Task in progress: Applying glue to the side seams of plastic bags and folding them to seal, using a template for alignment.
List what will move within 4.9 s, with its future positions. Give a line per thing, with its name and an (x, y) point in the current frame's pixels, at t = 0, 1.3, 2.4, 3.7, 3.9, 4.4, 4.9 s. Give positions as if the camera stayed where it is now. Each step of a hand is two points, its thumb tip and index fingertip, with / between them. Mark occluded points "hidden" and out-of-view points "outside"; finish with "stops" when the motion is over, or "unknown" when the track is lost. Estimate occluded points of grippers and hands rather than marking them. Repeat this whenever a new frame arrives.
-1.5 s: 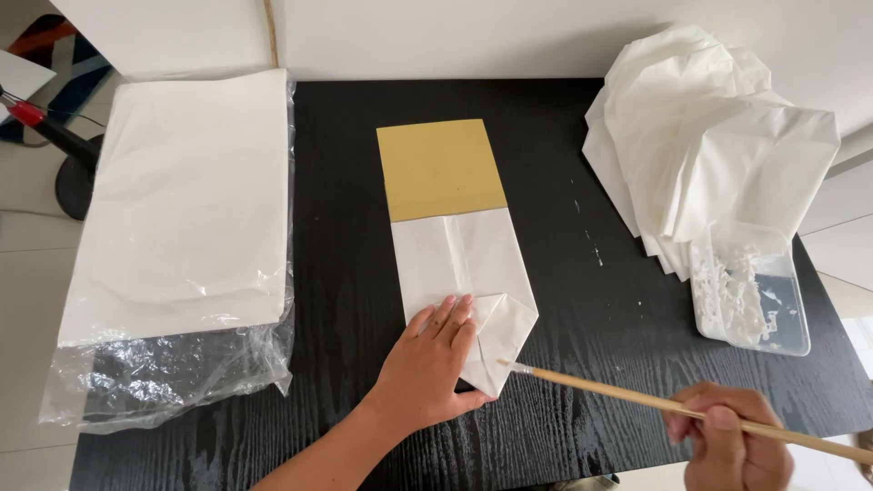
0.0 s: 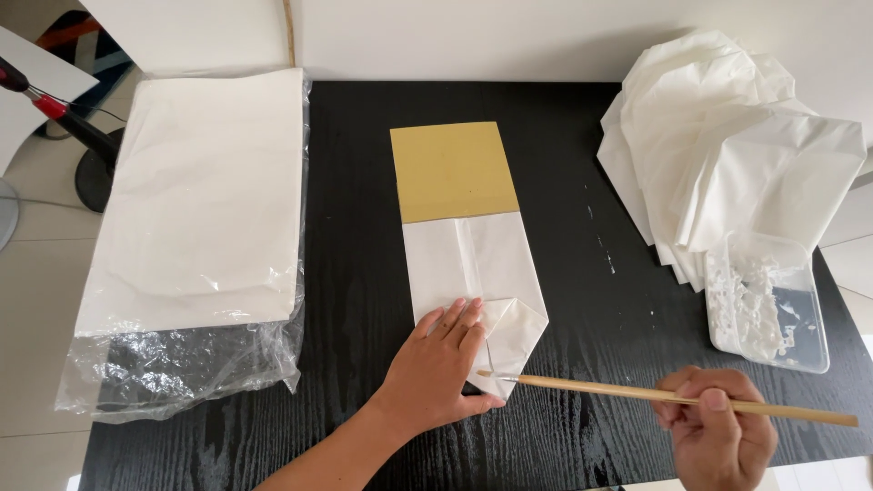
wooden-handled glue brush: (668, 397) (667, 380) (659, 385) (684, 408) (714, 408) (814, 386) (781, 376)
left hand: (499, 407)/(480, 325) (497, 407)/(480, 325) (498, 403)/(481, 321) (491, 399)/(481, 323) (488, 388)/(482, 320) (492, 361)/(479, 321) (491, 343)/(480, 285)
right hand: (712, 388)/(681, 398) (710, 372)/(677, 384) (703, 374)/(674, 390) (733, 402)/(700, 411) (820, 427)/(771, 430) (865, 414)/(854, 407) (785, 385)/(800, 390)

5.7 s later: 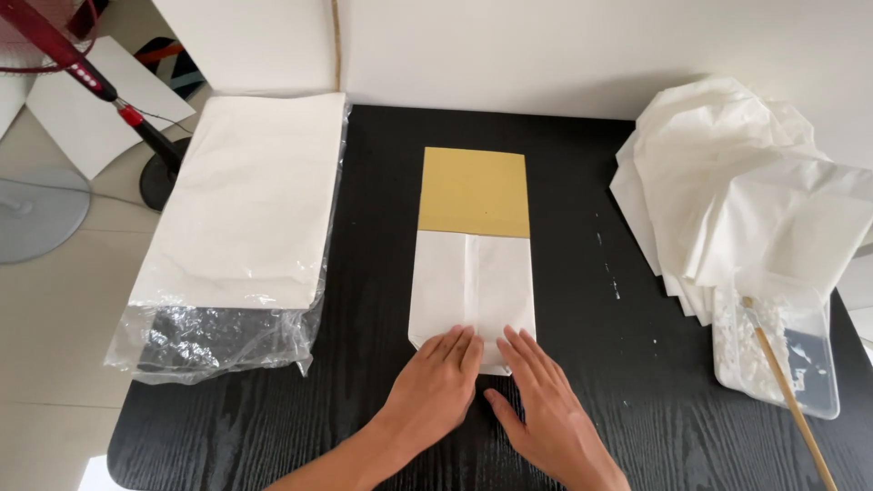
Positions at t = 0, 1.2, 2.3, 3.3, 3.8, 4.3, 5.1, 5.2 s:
white folded paper bag: (472, 300) (468, 315) (460, 329) (465, 306) (465, 310) (467, 310) (475, 295) (475, 296)
yellow cardboard template: (475, 192) (474, 208) (477, 215) (472, 196) (471, 197) (471, 197) (480, 190) (479, 189)
left hand: (473, 376)/(478, 339) (463, 338)/(426, 291) (454, 336)/(448, 296) (467, 284)/(467, 246) (470, 288)/(466, 247) (472, 289)/(466, 247) (479, 319)/(476, 255) (477, 333)/(474, 255)
right hand: (490, 394)/(498, 339) (470, 350)/(486, 303) (460, 359)/(465, 316) (457, 310)/(472, 262) (440, 358)/(478, 269) (444, 370)/(480, 278) (449, 362)/(489, 269) (454, 366)/(492, 266)

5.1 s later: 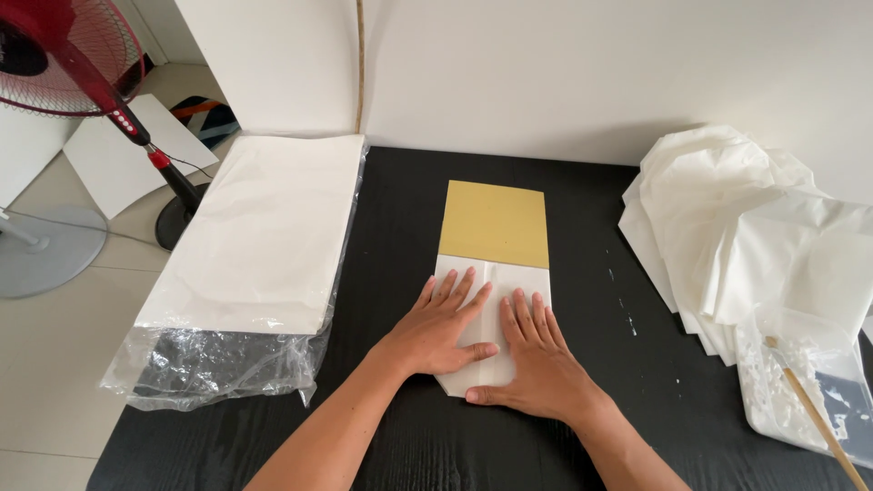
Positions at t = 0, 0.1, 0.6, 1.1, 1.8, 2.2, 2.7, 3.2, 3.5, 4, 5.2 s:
white folded paper bag: (491, 325) (491, 326) (490, 327) (489, 330) (489, 330) (489, 340) (490, 366) (488, 376) (481, 383) (493, 400) (489, 397)
yellow cardboard template: (494, 224) (494, 223) (494, 225) (493, 225) (495, 226) (499, 232) (497, 252) (496, 258) (494, 261) (501, 260) (503, 253)
left hand: (496, 348)/(491, 284) (494, 363)/(490, 283) (471, 417)/(476, 287) (454, 414)/(469, 287) (466, 414)/(464, 297) (462, 417)/(463, 304) (478, 301)/(436, 260) (428, 246)/(410, 247) (424, 249)/(421, 252) (435, 259)/(434, 257) (440, 285)/(442, 258)
right hand: (464, 396)/(505, 299) (469, 400)/(507, 297) (501, 416)/(515, 299) (519, 411)/(532, 298) (522, 390)/(545, 296) (513, 325)/(549, 281) (516, 312)/(547, 283) (565, 265)/(571, 273) (572, 271)/(568, 276) (549, 304)/(563, 264) (548, 305)/(560, 269)

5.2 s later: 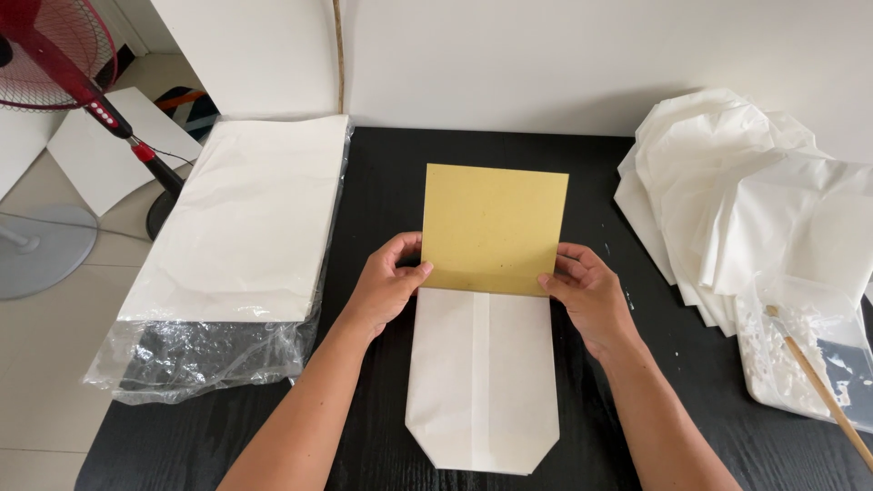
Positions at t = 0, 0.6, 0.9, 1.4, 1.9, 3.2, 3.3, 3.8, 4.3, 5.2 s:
white folded paper bag: (483, 379) (467, 358) (461, 402) (481, 353) (494, 309) (502, 319) (486, 297) (499, 293) (504, 286) (506, 286)
yellow cardboard template: (492, 232) (506, 254) (488, 300) (505, 248) (511, 204) (520, 205) (497, 186) (511, 175) (514, 163) (526, 159)
left hand: (429, 268)/(430, 240) (433, 262)/(433, 247) (429, 265)/(440, 239) (457, 266)/(460, 258) (466, 277)/(461, 258) (476, 272)/(463, 248) (468, 263)/(453, 238) (479, 303)/(454, 227) (474, 291)/(455, 227) (481, 290)/(467, 239)
right hand: (540, 284)/(552, 246) (556, 277)/(538, 255) (538, 287)/(537, 251) (557, 264)/(587, 230) (534, 259)/(540, 242) (551, 256)/(553, 244) (505, 293)/(510, 273) (504, 295)/(510, 275) (499, 302)/(514, 265) (492, 294)/(518, 247)

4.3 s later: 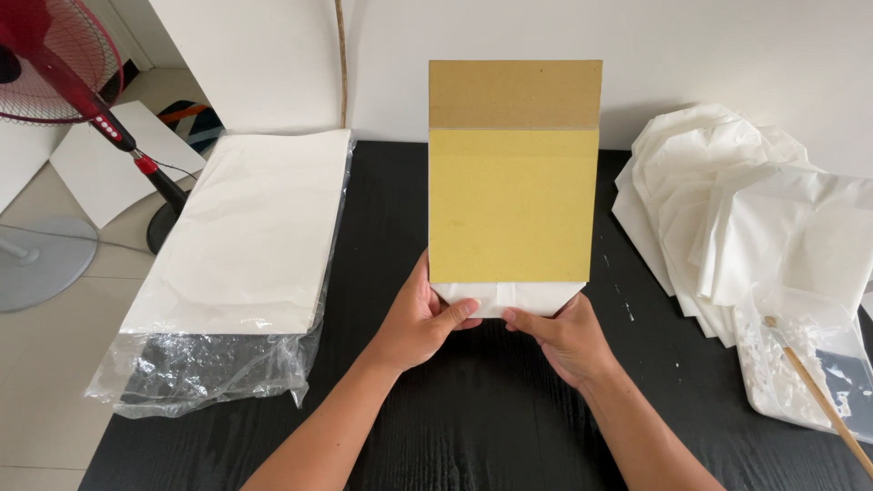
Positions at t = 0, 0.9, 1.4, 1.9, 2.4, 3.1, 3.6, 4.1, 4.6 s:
white folded paper bag: (505, 297) (506, 297) (508, 297) (502, 296) (472, 319) (415, 310) (420, 300) (437, 266) (465, 332)
yellow cardboard template: (513, 177) (525, 173) (524, 172) (529, 168) (533, 213) (528, 289) (535, 293) (551, 280) (567, 319)
left hand: (475, 302)/(456, 240) (482, 301)/(467, 251) (484, 302)/(471, 260) (471, 295)/(463, 258) (441, 289)/(447, 253) (413, 254)/(423, 244) (434, 258)/(438, 248) (428, 276)/(434, 294) (492, 346)/(476, 360)
right hand: (500, 313)/(514, 277) (492, 306)/(518, 259) (487, 311)/(528, 262) (496, 304)/(530, 255) (523, 298)/(519, 273) (620, 258)/(610, 260) (615, 242)/(609, 250) (635, 247)/(630, 253) (652, 241)/(643, 264)

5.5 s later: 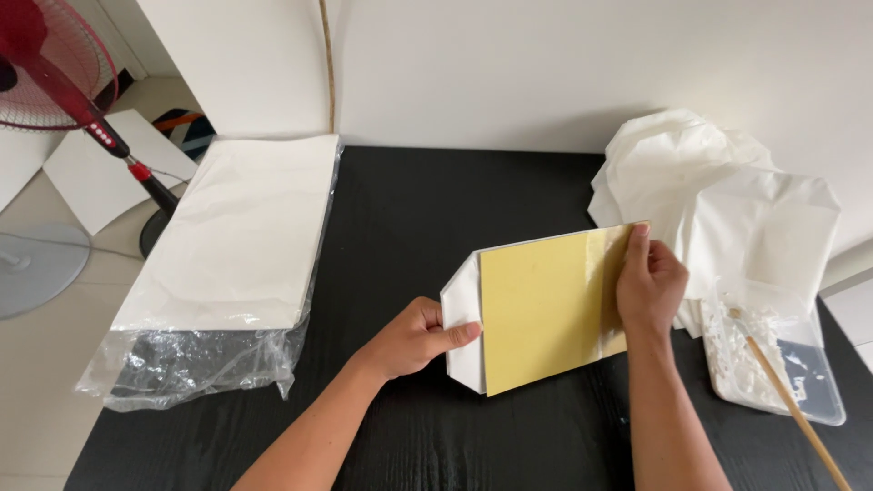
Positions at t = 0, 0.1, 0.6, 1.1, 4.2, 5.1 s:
white folded paper bag: (464, 314) (463, 309) (430, 453) (454, 462) hidden (530, 309)
yellow cardboard template: (559, 308) (565, 310) (508, 413) (483, 415) (498, 389) (498, 389)
left hand: (478, 329)/(490, 336) (478, 321)/(486, 335) (454, 465)/outside (460, 470)/outside unknown
right hand: (645, 224)/(641, 275) (648, 228)/(645, 279) (528, 260)/(541, 301) (475, 251)/(488, 289) (498, 258)/(483, 255) (560, 281)/(556, 282)

